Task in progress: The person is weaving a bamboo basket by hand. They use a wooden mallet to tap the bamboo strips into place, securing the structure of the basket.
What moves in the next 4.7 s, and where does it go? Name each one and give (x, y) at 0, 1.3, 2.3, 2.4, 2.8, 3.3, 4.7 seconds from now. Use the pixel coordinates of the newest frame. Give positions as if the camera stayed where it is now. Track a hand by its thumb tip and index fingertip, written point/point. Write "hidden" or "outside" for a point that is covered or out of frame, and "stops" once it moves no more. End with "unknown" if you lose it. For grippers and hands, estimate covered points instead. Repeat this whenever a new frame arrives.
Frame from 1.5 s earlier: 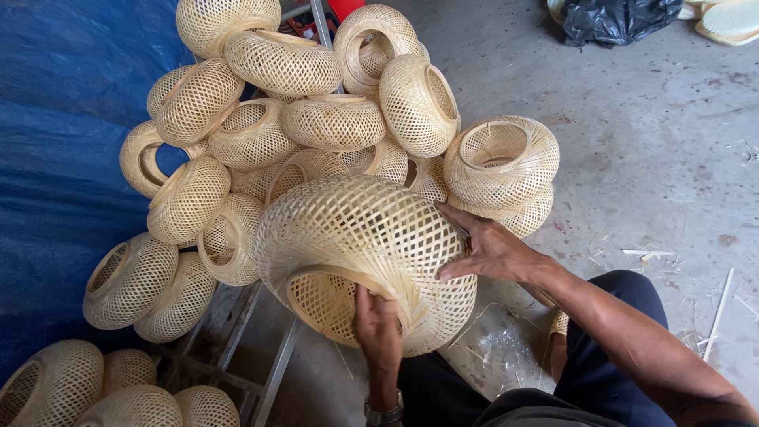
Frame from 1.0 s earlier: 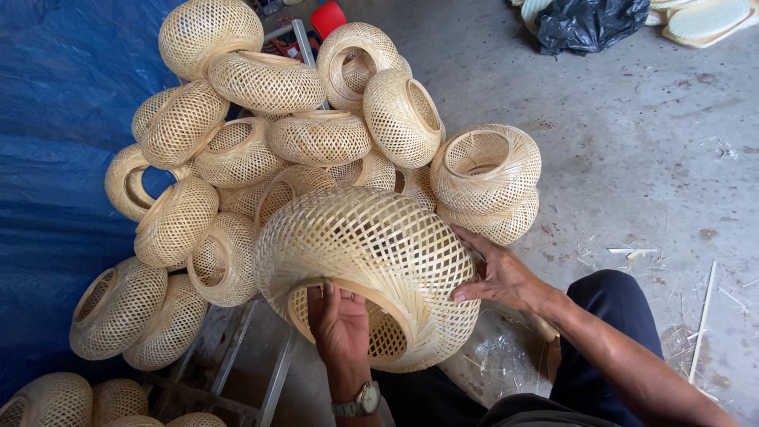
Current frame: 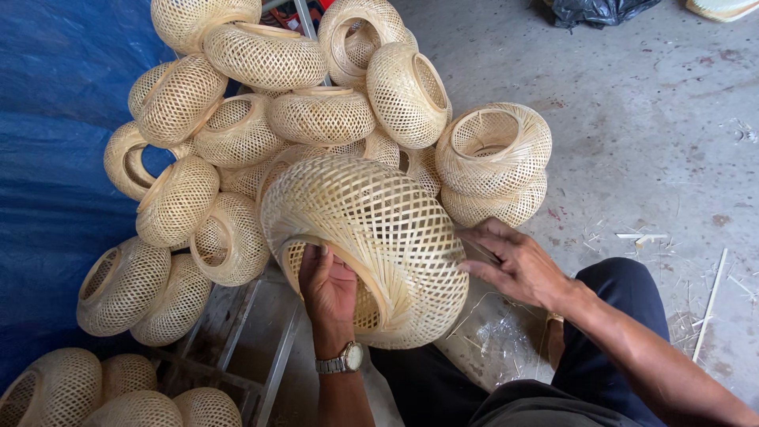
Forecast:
large woven bamboo basket: (364, 249) (379, 253) stops
knife with long wooden handle: (522, 282) (486, 241) (477, 245) (476, 245) (478, 244) (478, 248) (481, 254)
left hand: (326, 247)/(320, 222) (398, 288)/(383, 267) stops
right hand: (465, 272)/(455, 235) (440, 283)/(420, 250) (436, 293)/(416, 262) (435, 293)/(413, 263) (435, 292)/(417, 263) (436, 293)/(415, 263) (433, 272)/(418, 245)

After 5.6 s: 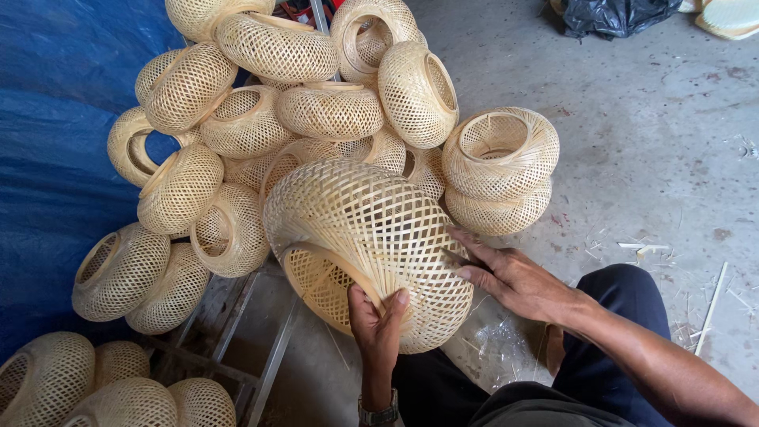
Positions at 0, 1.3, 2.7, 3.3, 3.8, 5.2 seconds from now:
large woven bamboo basket: (369, 255) (360, 257) (334, 233) (352, 240) (351, 241) (332, 247)
knife with long wooden handle: (510, 288) (531, 269) (535, 318) (544, 311) (530, 305) (533, 303)
left hand: (399, 293)/(382, 278) (410, 296)/(387, 283) (397, 303)/(364, 283) (374, 304)/(352, 284) (376, 305)/(354, 284) (375, 308)/(349, 292)
right hand: (462, 274)/(451, 228) (491, 241)/(484, 211) (462, 282)/(451, 243) (479, 264)/(471, 224) (466, 278)/(452, 232) (468, 267)/(452, 230)

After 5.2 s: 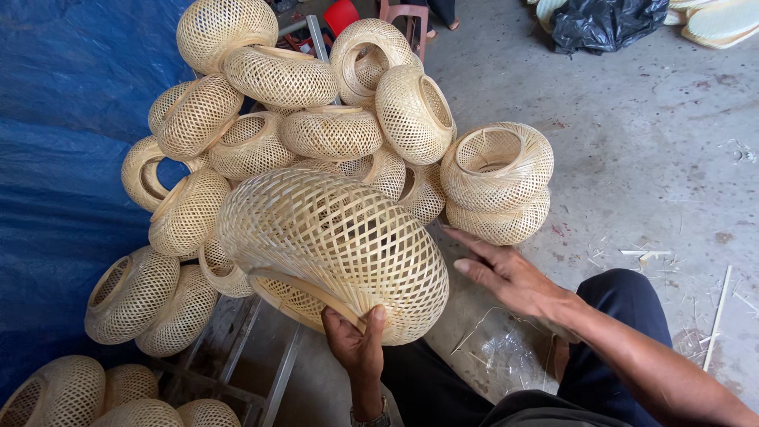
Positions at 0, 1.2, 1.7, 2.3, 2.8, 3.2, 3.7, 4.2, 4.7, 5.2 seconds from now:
large woven bamboo basket: (333, 254) (380, 272) (378, 271) (380, 272) (360, 254) (361, 252) (358, 250) (359, 252) (357, 256) (380, 258)
knife with long wooden handle: (527, 301) (488, 242) (509, 246) (523, 250) (511, 300) (510, 294) (547, 263) (505, 271) (477, 250) (503, 227)
left hand: (376, 311)/(351, 296) (393, 301)/(379, 280) (400, 303)/(390, 289) (366, 272)/(367, 247) (379, 274)/(378, 255) (383, 272)/(378, 251) (365, 269)/(358, 246) (364, 268)/(356, 244) (373, 262)/(373, 246) (326, 287)/(345, 261)
right hand: (463, 268)/(447, 234) (434, 296)/(414, 264) (443, 255)/(438, 190) (474, 233)/(467, 196) (448, 275)/(444, 228) (443, 266)/(436, 224) (518, 199)/(519, 178) (454, 250)/(445, 218) (418, 249)/(406, 214) (444, 240)/(434, 185)

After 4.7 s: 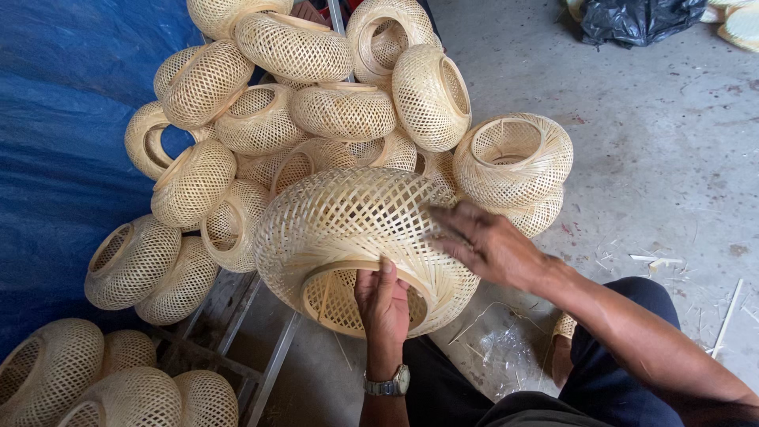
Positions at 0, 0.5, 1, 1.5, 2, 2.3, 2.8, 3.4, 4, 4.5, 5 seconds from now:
large woven bamboo basket: (368, 251) (391, 255) (388, 255) (381, 252) (392, 253) (418, 251) (433, 251) (403, 243) (410, 243) (414, 249) (413, 253)
knife with long wooden handle: (498, 255) (525, 231) (564, 288) (539, 267) (522, 219) (551, 226) (585, 309) (548, 238) (541, 251) (542, 217) (515, 213)
left hand: (384, 259)/(385, 241) (333, 281)/(353, 255) (376, 236)/(374, 215) (373, 236)/(370, 215) (429, 247)/(429, 231) (422, 268)/(406, 240) (421, 238)/(423, 217) (437, 254)/(443, 243) (437, 276)/(433, 253) (446, 269)/(440, 250) (444, 269)/(438, 249)
right hand: (436, 250)/(423, 211) (462, 240)/(453, 180) (494, 238)/(496, 208) (461, 237)/(466, 199) (451, 236)/(447, 164) (491, 237)/(493, 167) (523, 277)/(544, 225) (480, 234)/(484, 174) (478, 246)/(492, 185) (486, 256)/(464, 233) (472, 278)/(440, 256)

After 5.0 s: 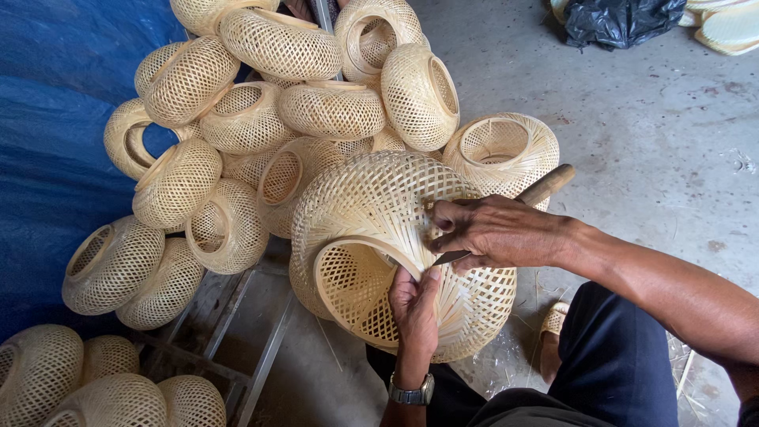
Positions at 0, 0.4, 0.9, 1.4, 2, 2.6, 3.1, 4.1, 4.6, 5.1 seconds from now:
large woven bamboo basket: (403, 255) (400, 255) (393, 254) (397, 256) (395, 258) (426, 264) (395, 237) (401, 247) (412, 246) (410, 252)
knife with long wooden handle: (505, 213) (499, 213) (491, 212) (487, 213) (498, 219) (562, 226) (560, 277) (547, 239) (559, 252) (543, 248)
left hand: (435, 271)/(428, 250) (432, 272)/(425, 250) (417, 272)/(413, 251) (418, 272)/(414, 252) (420, 276)/(420, 260) (364, 255)/(374, 230) (373, 237)/(380, 231) (433, 256)/(432, 238) (378, 260)/(392, 230) (410, 251)/(410, 232)
right hand: (463, 280)/(431, 258) (454, 280)/(428, 258) (449, 282)/(416, 258) (445, 283)/(413, 249) (433, 267)/(409, 231) (489, 236)/(489, 170) (521, 224)/(514, 222) (479, 244)/(474, 170) (500, 242)/(500, 177) (488, 241)/(481, 223)

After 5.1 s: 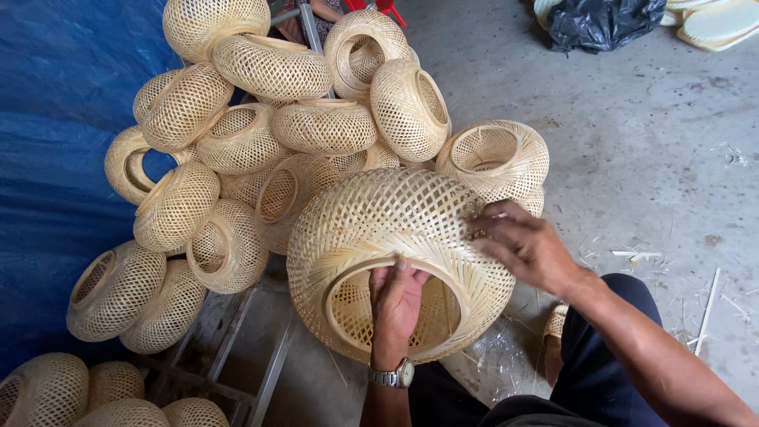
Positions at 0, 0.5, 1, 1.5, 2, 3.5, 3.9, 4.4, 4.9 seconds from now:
large woven bamboo basket: (401, 263) (394, 268) (393, 269) (399, 267) (405, 265) (389, 258) (382, 258) (378, 260) (376, 264)
knife with long wooden handle: (528, 255) (494, 250) (491, 252) (520, 258) (550, 231) (532, 260) (526, 255) (495, 259) (488, 260)
left hand: (401, 263)/(400, 244) (408, 276)/(402, 259) (416, 276)/(408, 256) (434, 269)/(433, 254) (450, 272)/(450, 263) (407, 272)/(401, 247) (402, 270)/(399, 267) (406, 268)/(405, 259) (405, 270)/(406, 263)
right hand: (475, 250)/(467, 233) (452, 269)/(437, 252) (451, 267)/(435, 248) (466, 256)/(460, 228) (463, 268)/(426, 227) (472, 238)/(470, 203) (466, 245)/(462, 207) (435, 290)/(433, 237) (423, 287)/(429, 240)

